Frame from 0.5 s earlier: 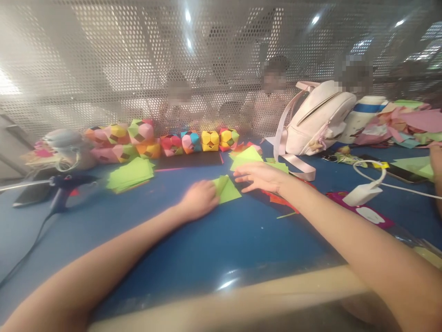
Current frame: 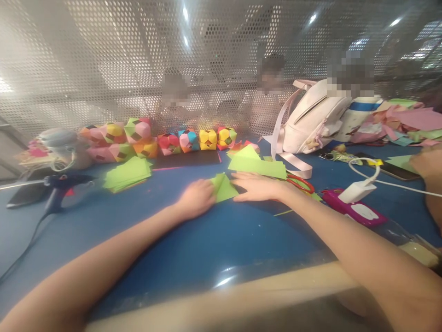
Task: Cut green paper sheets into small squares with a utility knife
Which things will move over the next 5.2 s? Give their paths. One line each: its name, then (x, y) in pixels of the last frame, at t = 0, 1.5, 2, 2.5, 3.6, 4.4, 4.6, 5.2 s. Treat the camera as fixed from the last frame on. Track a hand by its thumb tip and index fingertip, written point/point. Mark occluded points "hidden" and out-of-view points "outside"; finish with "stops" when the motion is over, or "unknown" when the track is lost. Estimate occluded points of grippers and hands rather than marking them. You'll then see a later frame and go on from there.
creased green paper square: (223, 188) (148, 139) (141, 156) (135, 173) (130, 174) stops
long green paper strip: (259, 168) (259, 168) (259, 168) (254, 165) (208, 188) (214, 171) (220, 177) (226, 222)
left hand: (215, 195)/(210, 198) (139, 149)/(144, 144) unknown
right hand: (233, 201)/(227, 187) (212, 203)/(209, 176) (211, 207)/(205, 187) (253, 174)/(255, 164) (225, 192)/(226, 197) (239, 165)/(248, 169) (242, 165)/(253, 167) (226, 188)/(226, 185)

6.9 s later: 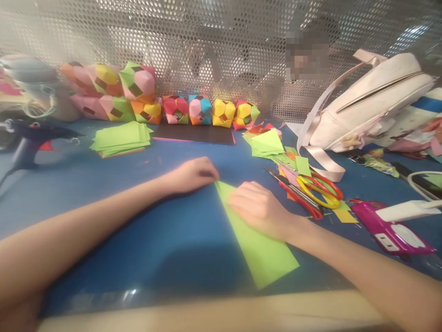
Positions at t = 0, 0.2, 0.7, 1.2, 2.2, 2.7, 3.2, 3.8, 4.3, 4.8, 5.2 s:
right hand: (233, 202)/(232, 212) (233, 204)/(232, 214) (232, 205)/(229, 212) (231, 207)/(228, 213) (231, 208)/(227, 214) (233, 204)/(221, 204) (234, 207)/(222, 207) (240, 201)/(219, 188) (251, 201)/(232, 194) (276, 206)/(268, 216) (268, 200)/(247, 197)

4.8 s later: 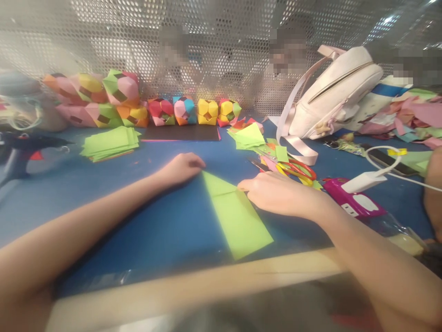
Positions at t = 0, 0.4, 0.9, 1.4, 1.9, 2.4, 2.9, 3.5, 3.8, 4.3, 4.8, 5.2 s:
long green paper strip: (237, 217) (238, 218) (239, 211) (239, 161) (229, 157) (232, 139) (223, 192) (227, 158) (227, 160) stops
left hand: (198, 170)/(204, 170) (207, 172)/(207, 170) (205, 175)/(200, 175) (208, 163)/(206, 147) (211, 158)/(218, 158) (207, 147)/(206, 148) (217, 180)/(216, 177) (214, 175)/(213, 171) (215, 179)/(212, 172) (212, 179)/(207, 179) (211, 180)/(209, 181) (211, 180)/(205, 180)
right hand: (255, 190)/(251, 201) (249, 186)/(232, 186) (237, 182)/(228, 172) (246, 155)/(243, 164) (242, 160)/(235, 159) (226, 172)/(223, 155) (237, 172)/(233, 178) (236, 177)/(252, 183) (238, 180)/(251, 183) (236, 182)/(248, 186) (236, 185)/(244, 187) (237, 182)/(252, 185)

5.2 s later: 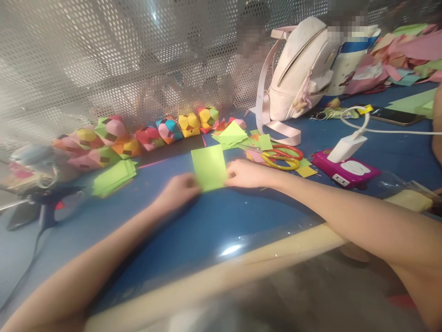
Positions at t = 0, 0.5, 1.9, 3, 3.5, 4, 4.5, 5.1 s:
long green paper strip: (209, 168) (210, 169) (212, 175) (211, 175) (213, 176) (212, 175) (212, 179) (223, 186)
red utility knife: hidden hidden hidden (261, 167) (248, 165) (240, 168) (248, 178) (256, 193)
right hand: (226, 183)/(239, 183) (229, 183)/(238, 184) (239, 184)/(237, 195) (253, 158)/(256, 165) (247, 167)/(246, 168) (241, 171)/(236, 169) (250, 182)/(247, 183) (261, 194)/(254, 197)

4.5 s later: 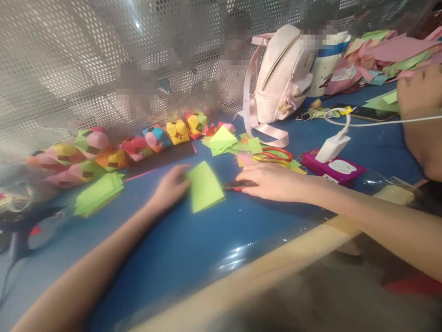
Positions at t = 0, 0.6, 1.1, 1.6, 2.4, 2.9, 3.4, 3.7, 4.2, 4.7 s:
long green paper strip: (205, 187) (217, 195) stops
red utility knife: (240, 185) (249, 200) (251, 203) (250, 210) (247, 216) (248, 219) (243, 221) (239, 224) (225, 226) (222, 226)
left hand: (189, 181)/(191, 168) (216, 196)/(227, 188) (217, 198)/(229, 191) (217, 198)/(228, 191) (218, 196)/(228, 187) (215, 195)/(224, 185) unknown
right hand: (243, 189)/(240, 190) (255, 201)/(248, 204) (257, 205)/(250, 210) (256, 214)/(248, 217) (253, 224)/(245, 221) (256, 226)/(243, 223) (249, 227)/(243, 229) (245, 229)/(241, 233) (233, 231)/(229, 236) (230, 232)/(226, 237)

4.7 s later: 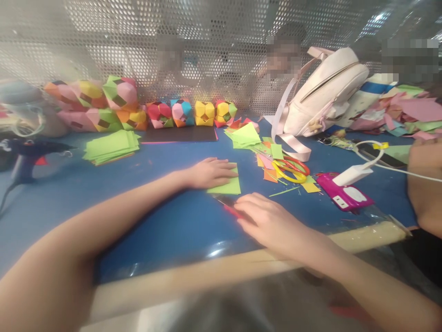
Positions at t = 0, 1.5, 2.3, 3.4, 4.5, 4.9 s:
long green paper strip: (228, 182) (217, 163) (214, 155) (231, 159) (232, 161) (248, 139)
red utility knife: (233, 210) (275, 174) stops
left hand: (229, 182)/(238, 177) (219, 175)/(214, 172) (204, 153)/(202, 151) (213, 152)/(206, 131) (223, 164)/(217, 150) (221, 165)/(217, 153)
right hand: (241, 217)/(235, 221) (225, 177)/(222, 169) (233, 164)/(228, 152) (244, 159)/(236, 147) (235, 156)/(235, 161) (256, 133)/(258, 134)

